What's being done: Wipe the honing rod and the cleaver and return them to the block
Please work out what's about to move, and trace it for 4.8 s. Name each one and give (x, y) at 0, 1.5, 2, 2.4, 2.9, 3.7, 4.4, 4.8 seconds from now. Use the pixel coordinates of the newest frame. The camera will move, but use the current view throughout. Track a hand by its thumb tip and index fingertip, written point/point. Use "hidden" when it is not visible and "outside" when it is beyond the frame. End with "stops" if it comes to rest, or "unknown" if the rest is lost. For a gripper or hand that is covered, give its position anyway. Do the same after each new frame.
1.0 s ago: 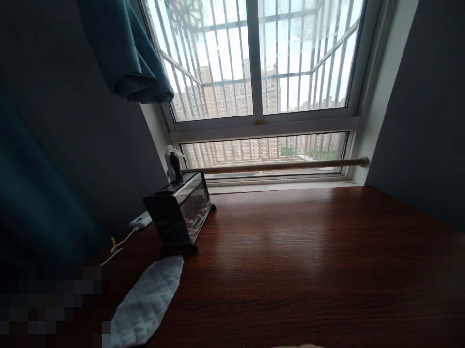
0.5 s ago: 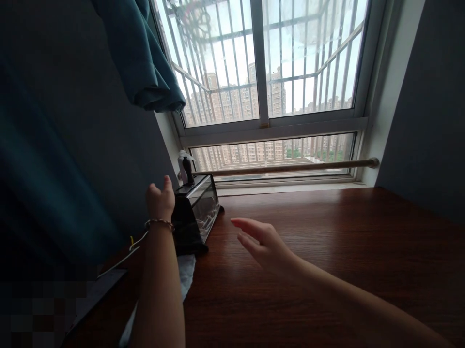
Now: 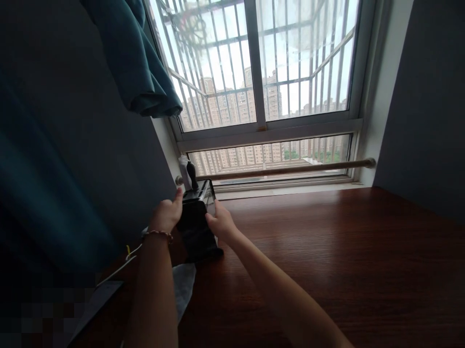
black knife block: (198, 222) (277, 213) stops
light blue and black cloth: (182, 288) (182, 288) (176, 299) (301, 298) (305, 311) (308, 316) stops
black-handled honing rod: (193, 180) (274, 170) stops
left hand: (183, 189)/(178, 210) (252, 200)/(255, 199) (209, 310)/(199, 303) (311, 344)/(321, 308) (301, 290)/(299, 291) (280, 262)/(280, 277) (276, 259)/(274, 271) (274, 259)/(273, 275)
right hand: (208, 214)/(207, 205) (294, 186)/(290, 191) (272, 257)/(262, 251) (306, 292)/(296, 273) (297, 288)/(302, 261) (310, 287)/(293, 269) (312, 272)/(298, 273) (318, 272)/(328, 285)

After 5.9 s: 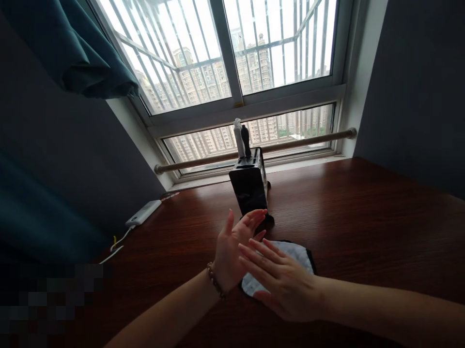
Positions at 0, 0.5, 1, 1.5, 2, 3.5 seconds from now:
black-handled honing rod: (247, 147) (247, 147) (247, 147) (247, 147) (247, 147) (211, 62)
left hand: (234, 209)/(260, 211) (241, 211)/(261, 208) (241, 214)/(260, 211) (257, 222)/(262, 218) (226, 145)/(223, 140) (178, 8)/(187, 39)
right hand: (261, 295)/(241, 262) (268, 279)/(250, 255) (268, 282)/(250, 260) (268, 261)/(264, 260) (264, 269)/(261, 269) (259, 287)/(251, 262)

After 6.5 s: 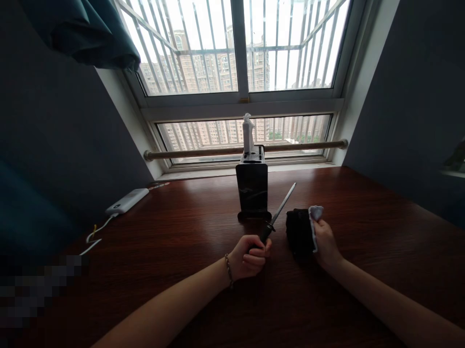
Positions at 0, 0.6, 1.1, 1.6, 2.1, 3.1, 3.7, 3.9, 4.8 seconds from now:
light blue and black cloth: (303, 231) (292, 228) (303, 220) (294, 228) (287, 233) (287, 234) (290, 236) (286, 234) (293, 235)
black-handled honing rod: (275, 219) (275, 230) (277, 228) (275, 226) (280, 225) (307, 233) (288, 219) (286, 219) (281, 217)
left hand: (263, 247)/(266, 246) (267, 253)/(269, 253) (268, 253)/(269, 254) (273, 251)/(269, 255) (274, 256)/(272, 255) (283, 263)/(271, 267) (277, 250)/(267, 258) (276, 248)/(266, 258) (275, 244)/(272, 252)
right hand: (305, 217)/(305, 224) (294, 228)/(293, 235) (306, 219)/(302, 223) (299, 221)/(297, 224) (289, 228)/(284, 228) (294, 226)/(290, 229) (297, 222)/(294, 222) (292, 227)/(286, 226) (300, 221)/(297, 220)

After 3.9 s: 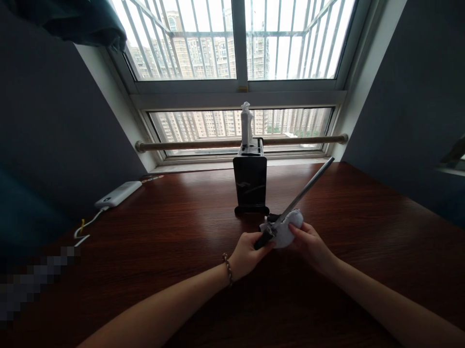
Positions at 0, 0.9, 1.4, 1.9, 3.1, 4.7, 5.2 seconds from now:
light blue and black cloth: (285, 229) (291, 230) (293, 228) (293, 232) (294, 228) (324, 205) (312, 207)
left hand: (274, 244)/(263, 253) (273, 240)/(270, 247) (274, 244)/(270, 253) (275, 247)/(270, 256) (266, 240)/(263, 243) (268, 243)/(264, 250) (267, 241)/(263, 248)
right hand: (291, 223)/(284, 222) (299, 217)/(296, 216) (293, 221)/(292, 216) (290, 225)/(289, 220) (294, 217)/(294, 214) (327, 195)/(331, 196) (317, 197)/(318, 197)

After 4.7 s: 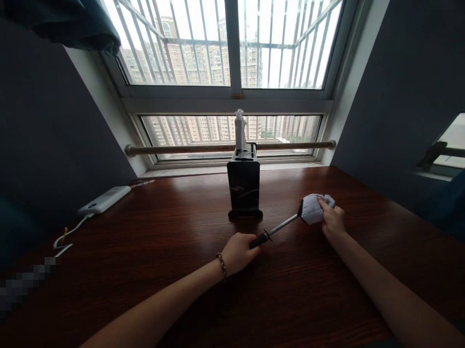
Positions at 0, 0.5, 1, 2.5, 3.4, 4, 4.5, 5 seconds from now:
light blue and black cloth: (314, 208) (303, 210) (286, 229) (300, 213) (281, 239) (282, 241) (281, 241) (294, 229)
black-handled honing rod: (280, 226) (276, 224) (276, 227) (277, 225) (281, 230) (283, 229) (283, 231) (269, 212)
left hand: (261, 246)/(257, 253) (260, 244)/(257, 252) (263, 242)/(255, 253) (267, 239)/(259, 252) (264, 238)/(259, 255) (265, 251)/(262, 261) (265, 248)/(261, 262) (261, 239)/(259, 243)
right hand: (317, 198)/(321, 199) (308, 200)/(309, 200) (286, 218)/(284, 216) (302, 205)/(305, 204) (277, 239)/(274, 230) (275, 242)/(275, 234) (277, 243)/(274, 230) (295, 215)/(294, 220)

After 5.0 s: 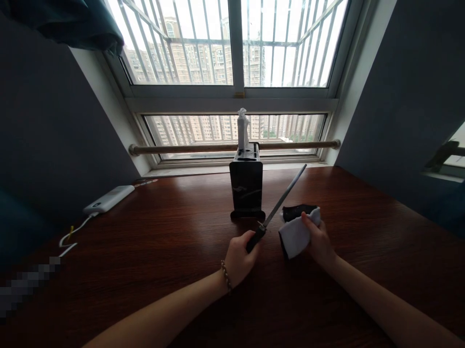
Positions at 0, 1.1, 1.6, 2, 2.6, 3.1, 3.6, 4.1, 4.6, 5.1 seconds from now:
light blue and black cloth: (298, 231) hidden (285, 237) (293, 244) (280, 250) (281, 249) (282, 249) (293, 233) (285, 240) (319, 207)
black-handled honing rod: (272, 214) (267, 210) (270, 213) (275, 218) (287, 230) (286, 231) (286, 227) (285, 222) (281, 224) (287, 227)
left hand: (264, 241)/(262, 245) (262, 236)/(257, 244) (263, 239)/(261, 244) (266, 243)/(265, 247) (273, 256)/(268, 263) (266, 251)/(262, 263) (271, 251)/(267, 260) (264, 251)/(262, 254) (265, 252)/(264, 256) (268, 252)/(266, 256)

